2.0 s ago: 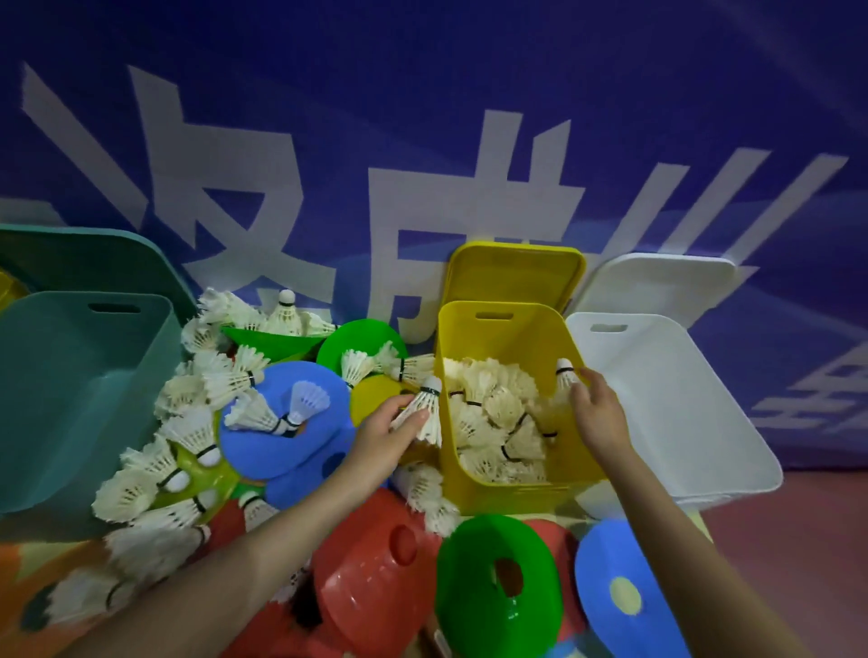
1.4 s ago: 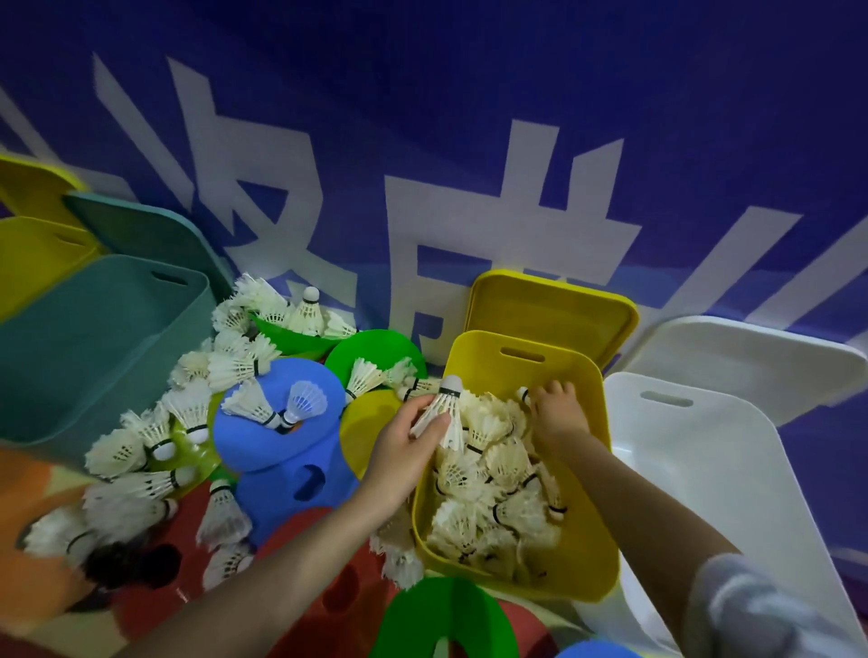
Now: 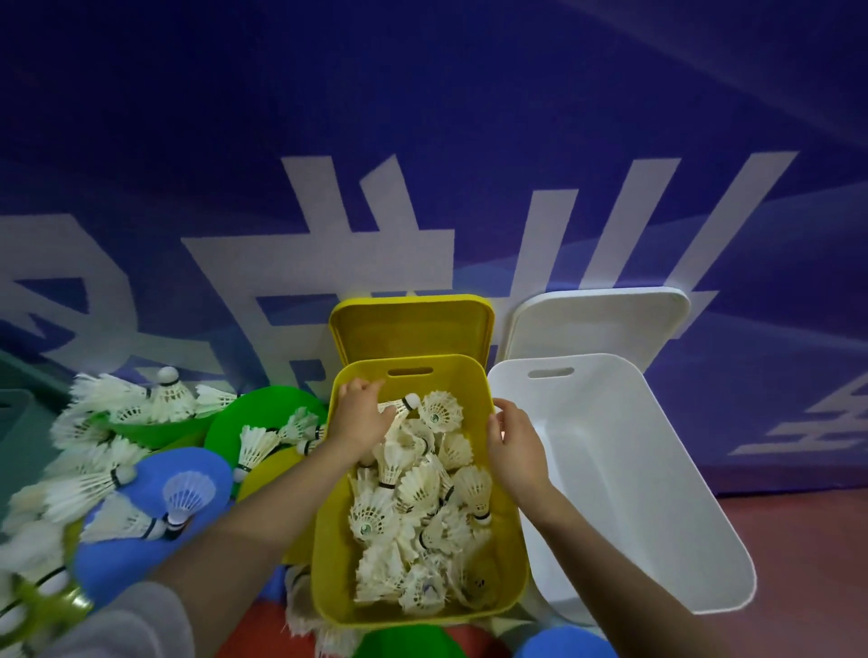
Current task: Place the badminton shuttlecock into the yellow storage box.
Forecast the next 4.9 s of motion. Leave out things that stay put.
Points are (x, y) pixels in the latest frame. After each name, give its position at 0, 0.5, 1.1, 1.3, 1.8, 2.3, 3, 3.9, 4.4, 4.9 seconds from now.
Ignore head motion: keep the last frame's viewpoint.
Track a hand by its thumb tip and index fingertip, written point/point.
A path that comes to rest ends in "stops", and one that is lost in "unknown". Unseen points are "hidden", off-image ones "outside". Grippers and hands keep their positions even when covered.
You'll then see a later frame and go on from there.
white shuttlecock: (84, 491) (84, 491) (84, 491) (83, 475) (74, 466) (217, 465) (383, 425) (366, 462) stops
white shuttlecock: (186, 497) (186, 497) (186, 497) (171, 514) (197, 486) (412, 457) (445, 421) hidden hidden hidden
white shuttlecock: hidden hidden hidden hidden hidden hidden hidden hidden (260, 644) (238, 636)
left hand: (395, 401)/(382, 374) (199, 450)/(207, 426) (7, 527)/(19, 498) (65, 490)/(74, 452) (60, 479)/(72, 443) (219, 465)/(231, 436) (385, 431)/(374, 400) (322, 446)/(328, 420) (139, 515)/(157, 484) (121, 535)/(138, 486)
right hand: (493, 412)/(489, 403) (317, 447)/(317, 421) (167, 514)/(175, 482) (162, 517)/(153, 482) (175, 498)/(195, 463) (386, 476)/(412, 455) (438, 426)/(449, 403) (432, 441)/(445, 415) (237, 510)/(238, 486) (241, 573)/(258, 543)

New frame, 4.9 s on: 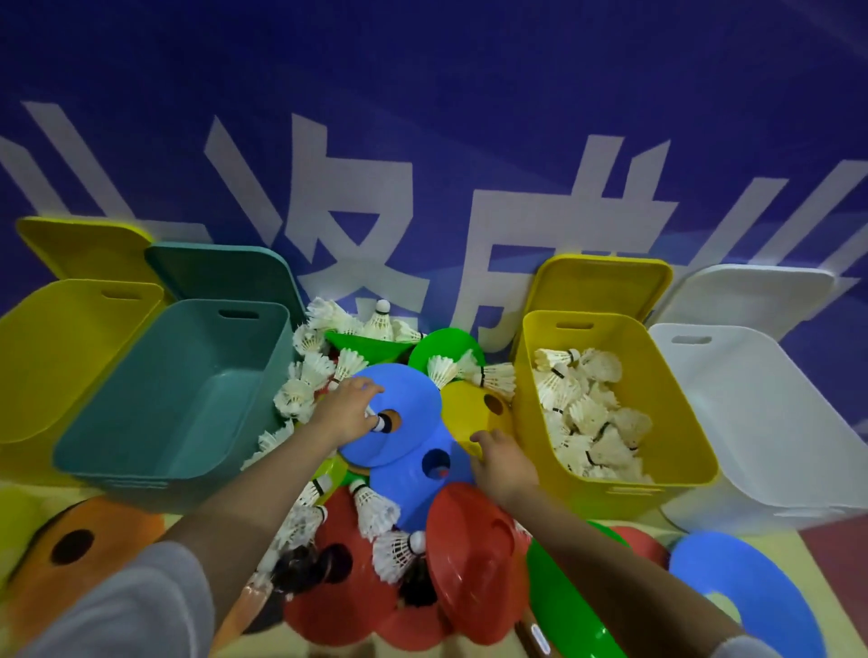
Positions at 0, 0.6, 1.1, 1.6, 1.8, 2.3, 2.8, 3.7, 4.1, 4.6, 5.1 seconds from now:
white shuttlecock: (372, 421) (382, 399) (428, 388) (547, 379) (554, 384) (544, 387) (650, 431) (634, 445) hidden hidden hidden
white shuttlecock: (508, 481) (485, 475) (504, 418) (647, 401) (636, 422) (647, 399) hidden hidden hidden hidden hidden
white shuttlecock: (380, 322) (380, 322) (380, 322) (380, 322) (380, 322) (380, 322) (380, 322) (380, 322) (380, 322) (380, 322) (403, 326)
left hand: (377, 416)/(381, 384) (382, 409)/(377, 383) (429, 400)/(426, 377) (550, 389)/(542, 370) (561, 394)/(549, 375) (552, 395)/(544, 376) (658, 431)/(641, 417) (551, 373)/(557, 365) (433, 366)/(442, 355) (371, 323)/(366, 301) (405, 327)/(408, 312)
right hand: (473, 453)/(473, 438) (493, 475)/(501, 466) (510, 425)/(514, 408) (635, 402)/(634, 395) (610, 426)/(605, 416) (608, 401)/(593, 392) (686, 402)/(661, 394) (696, 387)/(684, 376) (532, 362)/(524, 353) (448, 371)/(454, 362) (427, 364)/(464, 356)

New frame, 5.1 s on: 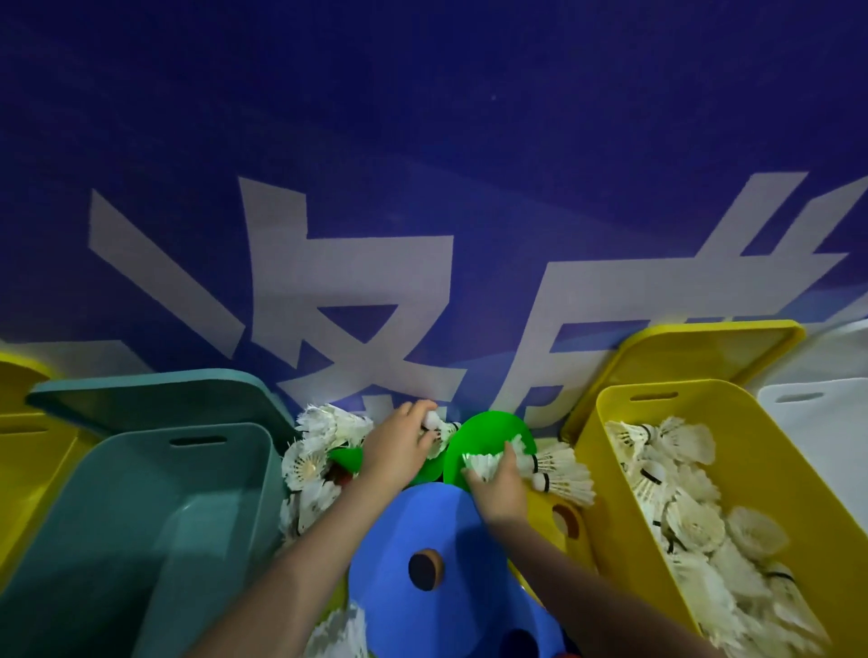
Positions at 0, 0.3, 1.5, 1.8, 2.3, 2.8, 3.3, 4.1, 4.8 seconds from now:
white shuttlecock: (429, 422) (425, 428) (714, 530) (711, 512) (698, 528) hidden hidden hidden hidden
white shuttlecock: (483, 467) (497, 451) (722, 482) hidden hidden hidden hidden hidden hidden
white shuttlecock: (339, 635) (339, 635) (339, 635) (339, 635) (339, 635) (339, 635) (339, 635) (361, 633) (471, 610)
white shuttlecock: outside outside outside outside outside outside outside outside (608, 584)
left hand: (434, 427)/(433, 402) (435, 426)/(436, 396) (739, 535)/(723, 496) (739, 518)/(717, 476) (719, 535)/(698, 509) (661, 556)/(663, 519) outside/(364, 636) (374, 644)/(346, 598) (490, 638)/(467, 562)
right hand: (465, 467)/(509, 443) (478, 453)/(495, 439) (728, 500)/(736, 464) (815, 514)/(797, 466) (856, 526)/(831, 490) (823, 579)/(796, 530) (504, 654)/(485, 613) outside (608, 581)/(592, 547)

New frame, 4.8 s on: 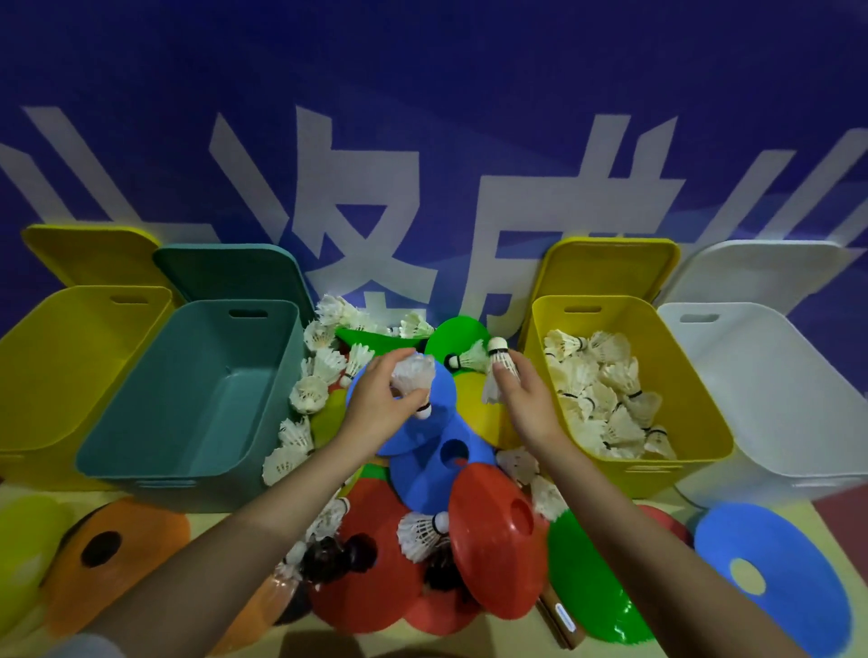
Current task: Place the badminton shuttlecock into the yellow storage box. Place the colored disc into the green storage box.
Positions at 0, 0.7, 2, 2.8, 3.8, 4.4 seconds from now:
white shuttlecock: (414, 379) (615, 375) hidden hidden hidden hidden
white shuttlecock: (499, 369) (685, 377) hidden hidden hidden hidden
red disc cone: (499, 540) (499, 540) (499, 540) (505, 502) (550, 450) (530, 505)
left hand: (422, 389)/(413, 350) (627, 377)/(610, 347) (481, 446)/(484, 425) (451, 575)/(439, 538) (462, 460)/(453, 435) (485, 498)/(482, 454)
right hand: (497, 364)/(494, 354) (684, 368)/(674, 363) (579, 498)/(564, 466) (485, 583)/(523, 492) (598, 484)/(578, 474) (695, 560)/(702, 546)

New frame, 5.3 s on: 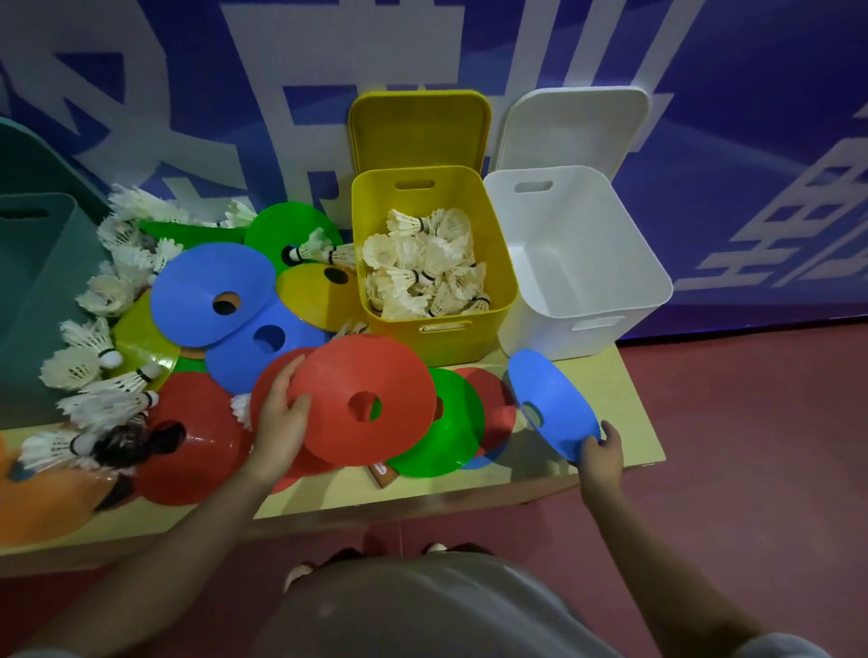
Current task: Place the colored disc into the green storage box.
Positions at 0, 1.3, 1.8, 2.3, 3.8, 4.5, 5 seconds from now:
red disc cone: (362, 400) outside outside (12, 331) hidden hidden hidden
blue disc cone: (553, 407) (149, 306) (89, 259) (48, 277) (31, 321) stops
white shuttlecock: (56, 449) (56, 449) (56, 449) (56, 449) (56, 449) (56, 449) (8, 426)
left hand: (305, 391)/(302, 354) outside outside outside/(10, 299) outside (69, 456)/(87, 417) (28, 437)/(37, 394)
right hand: (590, 448)/(598, 425) (159, 325)/(171, 302) (115, 274)/(142, 252) (62, 294)/(97, 272) (112, 353)/(106, 338) (60, 473)/(140, 410) (107, 440)/(145, 421)

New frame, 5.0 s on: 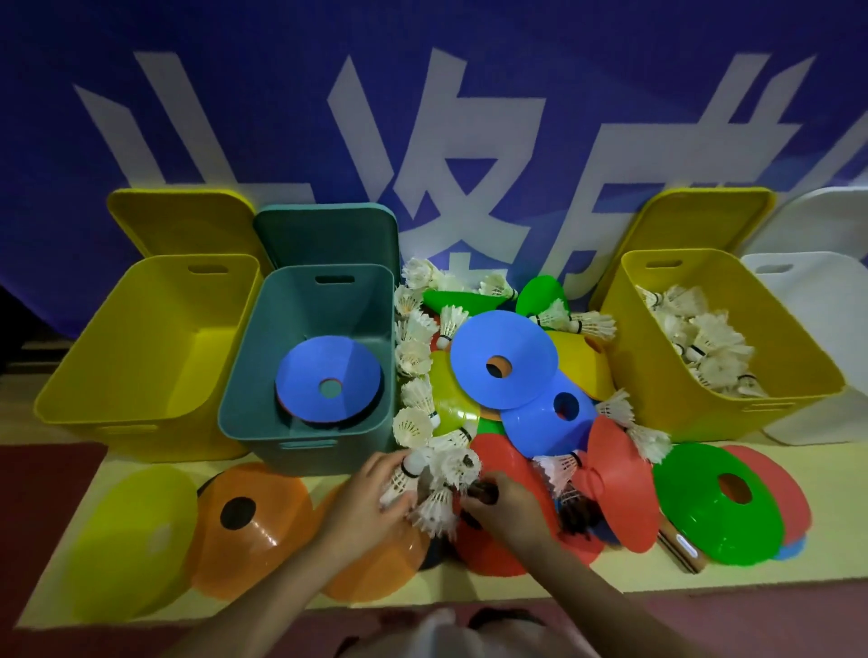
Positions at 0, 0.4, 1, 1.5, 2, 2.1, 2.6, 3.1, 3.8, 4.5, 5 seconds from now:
white shuttlecock: (404, 478) (447, 457) (512, 388) (650, 328) (697, 316) (696, 323) (708, 318) (706, 322) hidden hidden hidden
black shuttlecock: (480, 493) (511, 473) (586, 395) (759, 327) (763, 362) (749, 362) (745, 356) (724, 378) stops
white shuttlecock: (435, 511) (435, 511) (435, 511) (435, 511) (435, 511) (435, 511) (435, 511) (435, 511) (435, 511) (424, 517) (465, 484)
white shuttlecock: (458, 465) (458, 465) (458, 465) (458, 465) (458, 465) (458, 465) (458, 465) (458, 465) (458, 465) (502, 447) (531, 424)
left hand: (416, 489)/(414, 447) (458, 466)/(451, 430) (517, 391)/(511, 354) (648, 331)/(645, 294) (693, 316)/(696, 293) (685, 326)/(689, 315) (683, 317)/(688, 296) (585, 349)/(590, 332) (445, 500)/(422, 475) (435, 517)/(424, 497) (472, 490)/(470, 474)
right hand: (461, 496)/(477, 479) (496, 484)/(505, 470) (590, 405)/(592, 385) (760, 324)/(764, 315) (754, 356)/(751, 344) (749, 356)/(743, 345) (741, 347)/(754, 323) (650, 369)/(641, 352) (522, 467)/(506, 438) (511, 466)/(505, 433) (534, 439)/(530, 414)

